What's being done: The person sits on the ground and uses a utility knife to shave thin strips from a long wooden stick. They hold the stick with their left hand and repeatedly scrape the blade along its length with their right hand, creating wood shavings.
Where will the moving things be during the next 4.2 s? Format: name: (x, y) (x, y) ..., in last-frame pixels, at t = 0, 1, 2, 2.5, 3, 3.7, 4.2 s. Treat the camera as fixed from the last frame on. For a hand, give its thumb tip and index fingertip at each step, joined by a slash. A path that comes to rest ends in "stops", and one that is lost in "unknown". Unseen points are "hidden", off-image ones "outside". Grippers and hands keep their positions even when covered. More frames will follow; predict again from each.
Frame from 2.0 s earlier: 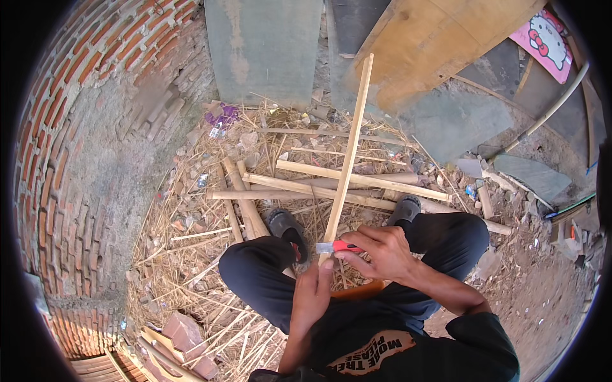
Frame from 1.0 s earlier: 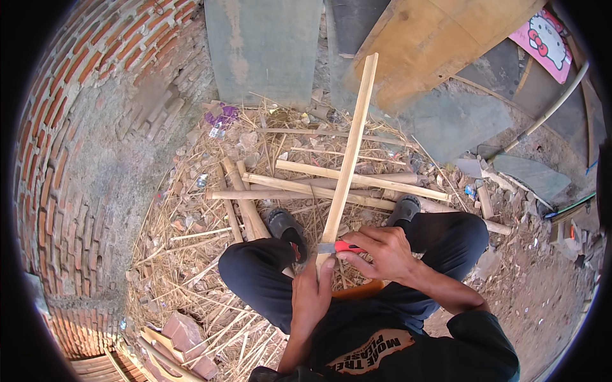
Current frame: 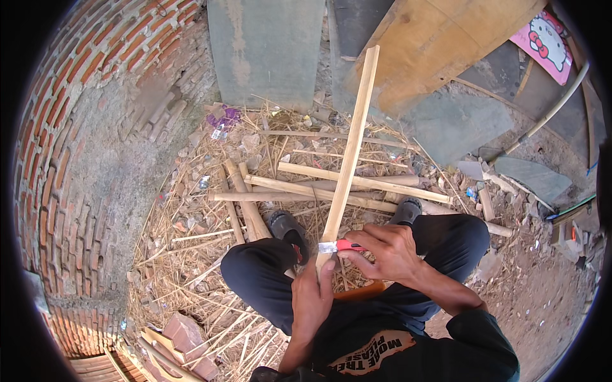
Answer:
long flat bamboo stick: (349, 167) (366, 194) (359, 170) (361, 178) (355, 180) (345, 196) (316, 219)
red utility knife: (346, 245) (404, 162) (358, 234) (372, 209) (376, 184) (386, 119) (408, 124)
left hand: (330, 261)/(328, 261) (338, 282)/(333, 279) (339, 258)/(330, 254) (338, 267)/(329, 267) (332, 272)/(324, 274) (324, 284)/(317, 287) (303, 294)/(300, 302)
right hand: (343, 255)/(348, 242) (397, 166)/(403, 160) (352, 245)/(358, 231) (365, 220)/(371, 206) (370, 195)/(373, 182) (380, 127)/(386, 120) (402, 130)/(409, 127)

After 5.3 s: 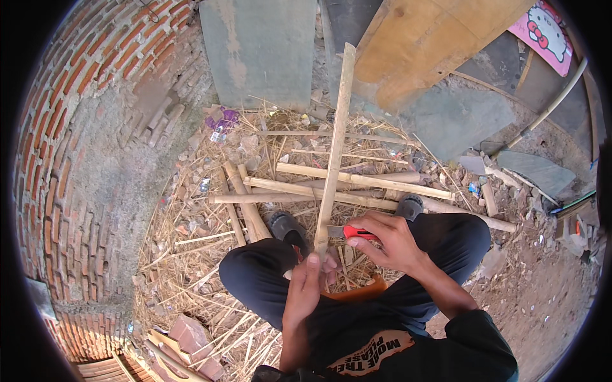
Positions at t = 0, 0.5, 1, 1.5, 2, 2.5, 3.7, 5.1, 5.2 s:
long flat bamboo stick: (334, 168) (339, 166) (354, 174) (350, 166) (345, 164) (345, 166) (350, 163) (371, 173) (377, 178)
red utility knife: (353, 231) (336, 247) (391, 168) (348, 240) (341, 244) (342, 245) (342, 248) (366, 244) (361, 251)
left hand: (313, 253)/(335, 265) (322, 255)/(329, 256) (329, 276)/(333, 276) (327, 256)/(332, 255) (326, 254)/(330, 255) (326, 258)/(331, 255) (329, 259)/(331, 256) (320, 254)/(342, 274) (324, 255)/(344, 274)
right hand: (348, 244)/(349, 229) (335, 258)/(336, 241) (384, 174)/(389, 165) (344, 252)/(348, 235) (341, 255)/(343, 238) (340, 255)/(342, 238) (342, 259)/(345, 243) (361, 257)/(363, 239) (357, 263)/(359, 245)

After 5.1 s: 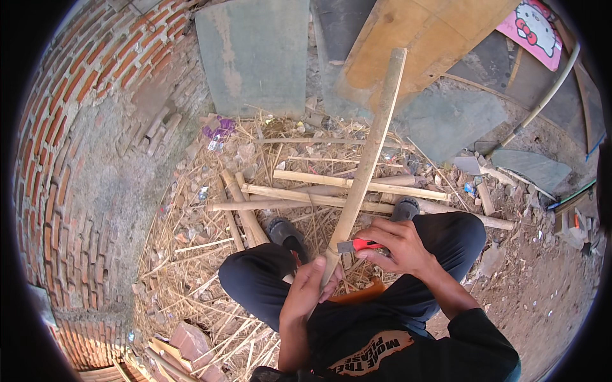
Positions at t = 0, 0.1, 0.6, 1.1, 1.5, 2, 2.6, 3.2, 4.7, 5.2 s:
long flat bamboo stick: (364, 176) (370, 180) (366, 176) (358, 176) (358, 176) (363, 193) (361, 202) (331, 182) (351, 190) (363, 214)
red utility knife: (361, 244) (357, 251) (352, 250) (350, 246) (351, 244) (382, 193) (403, 121) (373, 199) (374, 181) (426, 111)
left hand: (317, 255)/(339, 275) (321, 256)/(341, 274) (342, 261)/(341, 261) (338, 259)/(338, 262) (340, 261)/(336, 264) (338, 276)/(336, 277) (333, 291)/(331, 294) (310, 268)/(317, 287) (332, 280)/(331, 278) (333, 301)/(331, 302)
right hand: (357, 257)/(358, 239) (353, 263)/(354, 245) (350, 262)/(352, 244) (350, 258)/(350, 241) (350, 255)/(351, 239) (377, 201)/(383, 187) (398, 129)/(402, 119) (364, 210)/(368, 197) (369, 190)/(373, 176) (418, 117)/(424, 117)

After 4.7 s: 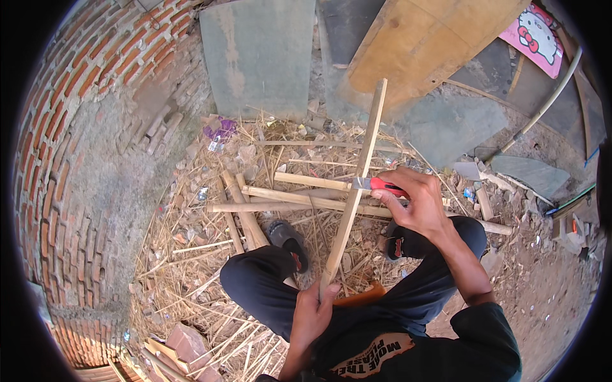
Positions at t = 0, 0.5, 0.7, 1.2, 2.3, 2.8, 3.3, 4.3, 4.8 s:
long flat bamboo stick: (355, 193) (367, 217) (350, 204) (355, 181) (353, 189) (360, 212) (343, 198) (355, 199) (352, 205)
red utility knife: (380, 184) (430, 117) (397, 177) (348, 253) (366, 219) (408, 126) (379, 191) (379, 191) (379, 203)
left hand: (335, 282)/(333, 280) (336, 303)/(333, 305) (333, 286)/(327, 283) (341, 267)/(331, 261) (334, 278)/(329, 274) (335, 300)/(330, 301) (318, 280)/(323, 301) (330, 283)/(331, 301) (327, 286)/(328, 304)
right hand: (375, 193)/(379, 179) (423, 123)/(428, 122) (392, 185)/(397, 174) (348, 264)/(348, 249) (363, 229)/(365, 214) (402, 131)/(407, 126) (375, 198)/(380, 186) (373, 199)/(379, 186) (374, 212)/(378, 199)

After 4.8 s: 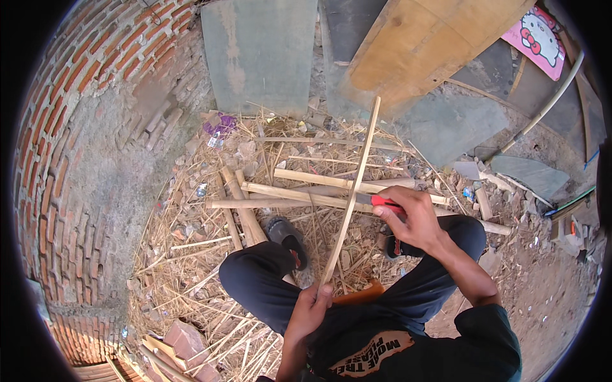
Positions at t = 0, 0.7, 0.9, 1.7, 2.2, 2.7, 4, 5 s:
long flat bamboo stick: (352, 202) (354, 190) (355, 194) (347, 207) (350, 176) (356, 175) (358, 181) (359, 217)
red utility knife: (380, 201) (360, 219) (368, 203) (408, 180) (351, 241) (345, 252) (356, 234) (425, 117)
left hand: (327, 284)/(328, 301) (333, 277)/(334, 281) (333, 281)/(333, 290) (322, 287)/(324, 294) (319, 263)/(337, 273) (326, 261)/(341, 274) (327, 269)/(333, 291) (324, 297)/(329, 316)
right hand: (375, 209)/(379, 196) (358, 229)/(361, 215) (365, 211)/(368, 197) (405, 173)/(410, 171) (350, 252)/(354, 233) (345, 262)/(347, 244) (353, 244)/(356, 228) (419, 119)/(424, 120)

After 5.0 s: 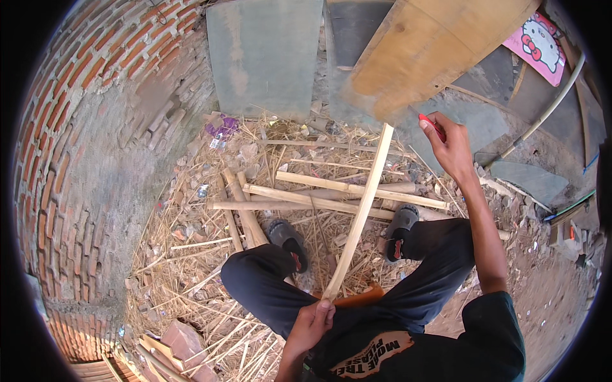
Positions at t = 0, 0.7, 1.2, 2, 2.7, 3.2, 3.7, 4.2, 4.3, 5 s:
long flat bamboo stick: (361, 220) (359, 174) (361, 176) (365, 190) (373, 218) (337, 218) (365, 208) (361, 198) (361, 193) (363, 186)
red utility knife: (427, 121) (350, 253) (356, 240) (381, 191) (429, 103) (394, 164) (398, 161) (397, 179) (370, 223) (356, 238)
left hand: (325, 299)/(331, 318) (329, 269)/(335, 276) (331, 267)/(335, 287) (331, 281)/(331, 304) (330, 306)/(332, 320) (312, 277)/(326, 300) (323, 269)/(340, 262) (344, 255)/(350, 251) (345, 254)/(346, 254) (343, 243)/(350, 259)
right hand: (421, 124)/(426, 125) (347, 264)/(351, 246) (354, 248)/(359, 232) (378, 202)/(380, 187) (420, 109)/(424, 110) (380, 168)/(374, 170) (376, 172)/(376, 183) (386, 189)/(388, 179) (368, 232)/(372, 214) (358, 250)/(359, 232)

